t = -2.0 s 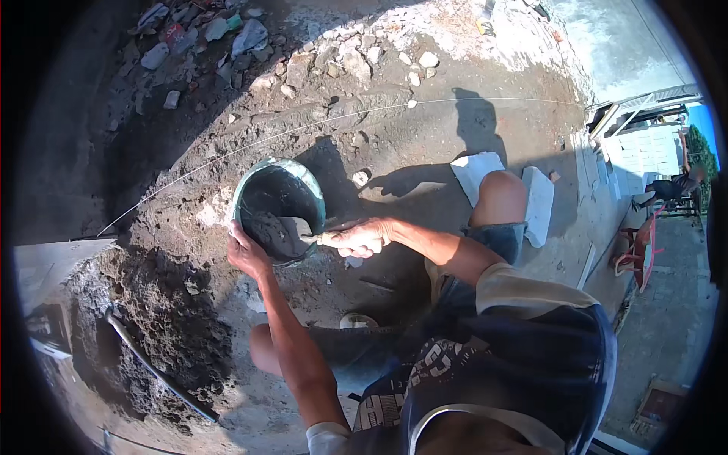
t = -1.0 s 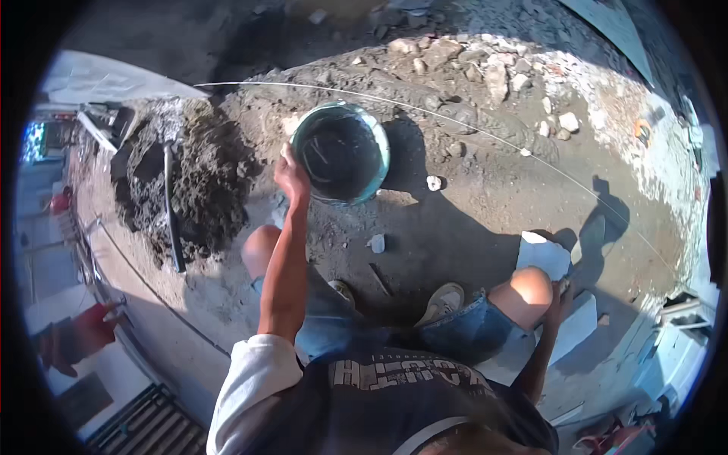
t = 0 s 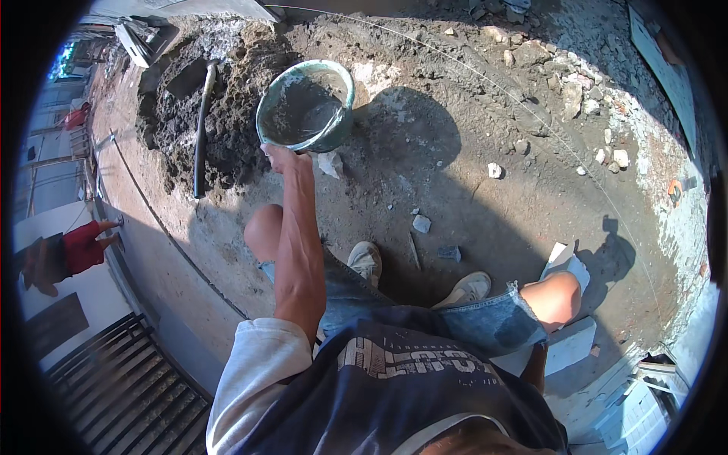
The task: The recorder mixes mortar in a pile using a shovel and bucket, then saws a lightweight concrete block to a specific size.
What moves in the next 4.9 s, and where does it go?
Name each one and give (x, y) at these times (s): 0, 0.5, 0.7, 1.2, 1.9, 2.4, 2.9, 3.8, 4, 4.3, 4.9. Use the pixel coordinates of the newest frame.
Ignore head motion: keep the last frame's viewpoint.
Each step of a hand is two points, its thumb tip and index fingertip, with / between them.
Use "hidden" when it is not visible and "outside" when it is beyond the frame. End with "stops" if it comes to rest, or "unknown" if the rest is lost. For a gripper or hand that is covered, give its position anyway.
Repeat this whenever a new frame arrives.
green plastic bucket: (305, 108) (376, 116) (351, 85) (336, 84) stops
trowel with pale handle: (582, 246) (547, 227) (530, 193) (488, 185) (517, 182) (504, 221) (513, 227) (448, 231) (480, 209) (650, 89) (508, 208)
pale angular rubble chunk: (330, 164) (330, 164) (330, 164) (345, 158) hidden hidden hidden hidden hidden hidden hidden
small round white stone: (495, 171) (495, 171) (495, 171) (463, 181) hidden hidden hidden hidden hidden hidden hidden
short thin stick: (414, 250) (414, 250) (414, 250) (414, 250) (414, 250) (414, 250) (414, 250) (522, 108) (556, 52) hidden hidden
dark flat shard: (449, 254) (449, 254) (449, 254) (449, 254) (449, 254) (449, 254) (449, 254) (464, 252) (467, 251) (608, 110) hidden
left hand: (263, 139)/(275, 127) (307, 142)/(325, 127) (288, 124)/(305, 118) (340, 165)/(331, 154) (437, 192)/(432, 159) (412, 245)/(423, 232) (472, 208)/(488, 183) (411, 233)/(420, 225) (503, 86)/(506, 49) (422, 87)/(420, 40) (315, 125)/(317, 127)
right hand: (533, 282)/(540, 274) (531, 255)/(540, 248) (523, 233)/(532, 222) (492, 228)/(496, 210) (513, 227)/(523, 212) (488, 254)/(503, 244) (471, 259)/(487, 245) (446, 264)/(454, 248) (471, 255)/(478, 234) (620, 129)/(630, 130) (518, 249)/(526, 238)

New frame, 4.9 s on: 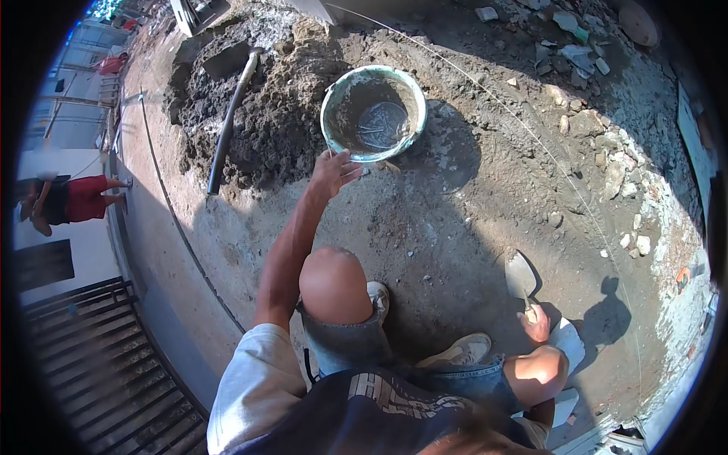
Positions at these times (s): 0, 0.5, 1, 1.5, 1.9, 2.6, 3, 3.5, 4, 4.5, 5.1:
green plastic bucket: (373, 115) (373, 115) (373, 115) (373, 115) (373, 115) (373, 115) (373, 115) (347, 184) (249, 118) (153, 183) (170, 192)
trowel with pale handle: (522, 281) (520, 296) (520, 296) (520, 296) (520, 296) (520, 296) hidden hidden hidden hidden hidden
long-handled hoe (shovel): (227, 119) (227, 119) (227, 119) (227, 119) (227, 119) (227, 119) (227, 119) (251, 117) (228, 117) stops
left hand: (341, 150)/(342, 153) (333, 213)/(339, 216) (275, 454)/outside (178, 433)/(214, 420) (233, 376)/(257, 372) (105, 165)/(105, 184) (190, 152)/(179, 166) (233, 193)/(229, 191) (191, 176)/(196, 188) (179, 189)/(194, 203) (229, 183)/(224, 186)
right hand: (519, 313)/(529, 303) (538, 318)/(548, 299) (561, 347)/(535, 351) (455, 445)/(452, 413) (540, 413)/(547, 368) (304, 54)/(317, 33) (226, 82)/(250, 84) (364, 156)/(371, 135) (255, 66)/(255, 65) (169, 168)/(174, 164) (245, 111)/(257, 112)

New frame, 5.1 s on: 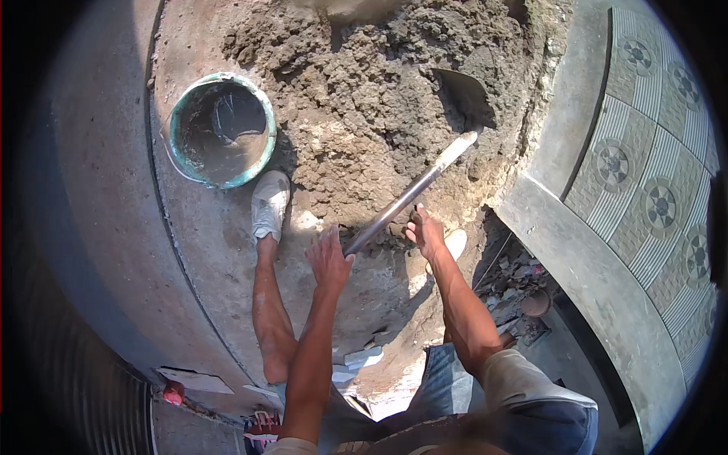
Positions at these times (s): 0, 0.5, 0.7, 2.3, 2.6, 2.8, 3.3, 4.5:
long-handled hoe (shovel): (414, 191) (484, 194) (521, 184) (483, 255) (503, 260) (514, 261) (504, 255) (524, 283)
left hand: (349, 257)/(328, 228) (452, 294)/(439, 275) (498, 280)/(489, 258) (465, 332)/(465, 315) (463, 329)/(458, 313) (456, 326)/(452, 312) (454, 328)/(442, 322) (567, 448)/(556, 397)
right hand: (417, 202)/(416, 207) (472, 199)/(470, 195) (527, 166)/(529, 162) (513, 275)/(527, 240) (468, 323)/(454, 319) (507, 355)/(485, 348) (568, 220)/(535, 198) (497, 174)/(496, 176)

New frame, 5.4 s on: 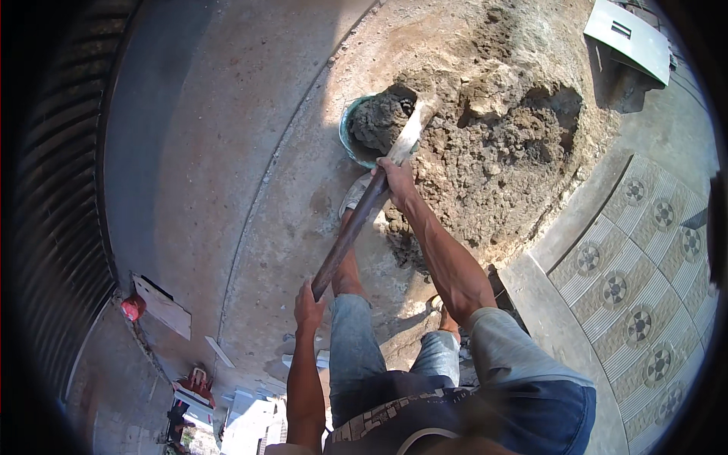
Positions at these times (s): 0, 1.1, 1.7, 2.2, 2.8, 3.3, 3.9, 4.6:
long-handled hoe (shovel): (373, 193) (522, 243) (501, 269) (514, 307) (379, 205) (377, 206) (535, 242) (531, 209)
left hand: (321, 298)/(307, 277) (518, 267)/(521, 271) (501, 295)/(508, 305) (520, 356)/(511, 365) (292, 305)/(281, 285) (284, 273)/(279, 263) (407, 216)/(396, 199) (385, 162)/(378, 161)
right hand: (380, 158)/(383, 159) (521, 213)/(544, 204) (486, 237)/(489, 232) (506, 243)/(506, 245) (390, 175)/(395, 177) (372, 199)/(376, 195) (528, 249)/(525, 247) (527, 209)/(531, 200)

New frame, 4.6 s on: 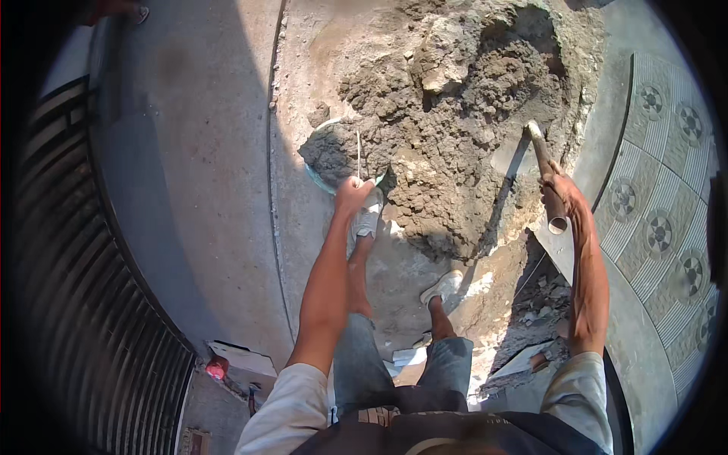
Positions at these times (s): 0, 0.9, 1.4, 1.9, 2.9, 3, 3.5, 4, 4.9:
green plastic bucket: (345, 157) (280, 313) (316, 314) (360, 354) (402, 387) (389, 389) (367, 395) (376, 406) hidden
long-handled hoe (shovel): (547, 173) (571, 164) stops
left hand: (370, 182)/(365, 182) (147, 216)/(157, 224) (314, 359)/(294, 333) (406, 347)/(399, 332) (413, 399)/(402, 397) (403, 400)/(392, 400) (369, 399)/(364, 403) (367, 413)/(366, 415) (356, 420)/(359, 420)
right hand: (542, 177)/(546, 159) (400, 391)/(395, 386) (380, 413)/(375, 395) outside (304, 439)/(301, 440) (315, 438)/(313, 438) outside (454, 437)/(459, 436) (500, 417)/(509, 416)

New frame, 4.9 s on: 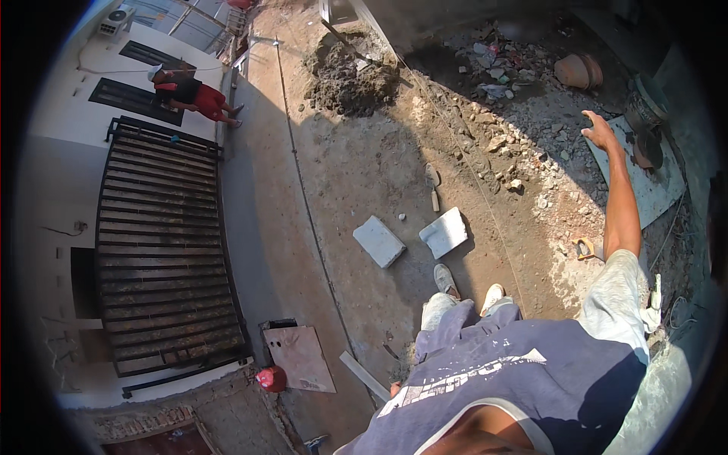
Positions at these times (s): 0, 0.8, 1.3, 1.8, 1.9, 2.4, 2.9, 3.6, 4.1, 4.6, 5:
green plastic bucket: hidden (390, 313) (413, 269) (438, 238) stops
trowel with pale handle: (433, 182) (433, 182) (433, 182) (433, 182) (433, 182) (433, 182) (433, 182) (444, 185) (441, 200) (442, 206) (460, 219)
left hand: (385, 363)/(394, 365) (375, 330)/(384, 333) (409, 277)/(411, 282) (446, 249)/(444, 254) (451, 252)/(448, 254) (441, 249)/(438, 251) (446, 245)/(439, 245) (442, 250)/(435, 250) (444, 248)/(437, 249) (442, 247)/(435, 247) (443, 241)/(436, 241)
right hand: (586, 129)/(586, 109) (579, 67)/(576, 47) (510, 271)/(506, 257) (535, 296)/(537, 283) (529, 299)/(532, 288) (512, 260)/(512, 249) (443, 175)/(431, 170) (462, 191)/(462, 183) (464, 188)/(462, 188) (467, 198)/(463, 197) (480, 222)/(478, 218)

